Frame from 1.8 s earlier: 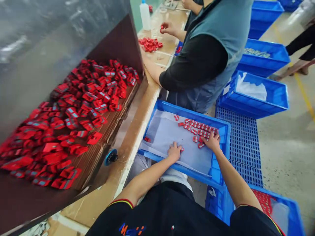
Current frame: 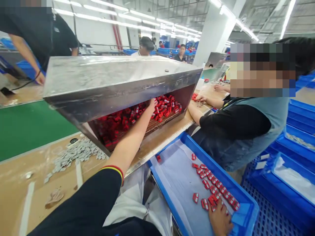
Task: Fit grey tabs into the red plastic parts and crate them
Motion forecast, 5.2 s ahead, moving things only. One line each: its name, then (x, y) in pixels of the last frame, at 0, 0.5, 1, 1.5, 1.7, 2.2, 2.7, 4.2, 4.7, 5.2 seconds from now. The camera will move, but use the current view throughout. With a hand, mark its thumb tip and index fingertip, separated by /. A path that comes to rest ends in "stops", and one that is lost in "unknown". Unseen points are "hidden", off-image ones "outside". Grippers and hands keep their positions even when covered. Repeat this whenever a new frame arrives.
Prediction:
handful of red plastic parts: hidden hidden hidden hidden (210, 189) (197, 141) hidden hidden hidden hidden
handful of red plastic parts: hidden hidden hidden hidden hidden hidden hidden (205, 205) (164, 118) hidden
right hand: (210, 202)/(217, 196) (211, 199)/(217, 195) (209, 208)/(217, 204) (207, 210)/(212, 203) (208, 213)/(215, 205) (208, 208)/(213, 205) (209, 209)/(212, 206) (203, 209)/(200, 206) (159, 120)/(163, 119) unknown

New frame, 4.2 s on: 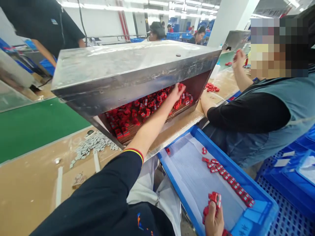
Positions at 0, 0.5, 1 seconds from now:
handful of red plastic parts: (215, 199) (171, 110) hidden
left hand: (183, 88)/(185, 89) (172, 163)/(173, 166) (169, 168)/(171, 172)
right hand: (212, 203)/(209, 199) (167, 113)/(170, 112) unknown

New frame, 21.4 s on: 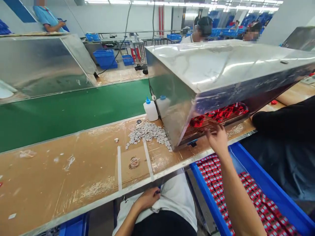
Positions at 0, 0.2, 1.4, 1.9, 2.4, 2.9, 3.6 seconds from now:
thin applicator stick: hidden hidden (139, 158) (141, 159) (140, 170) (138, 171) (138, 162)
left hand: (158, 195)/(160, 193) (153, 201)/(156, 196) (134, 181)/(136, 173) (135, 179)/(136, 173) (135, 179)/(136, 174) (134, 180)/(136, 174) (133, 180)/(134, 170)

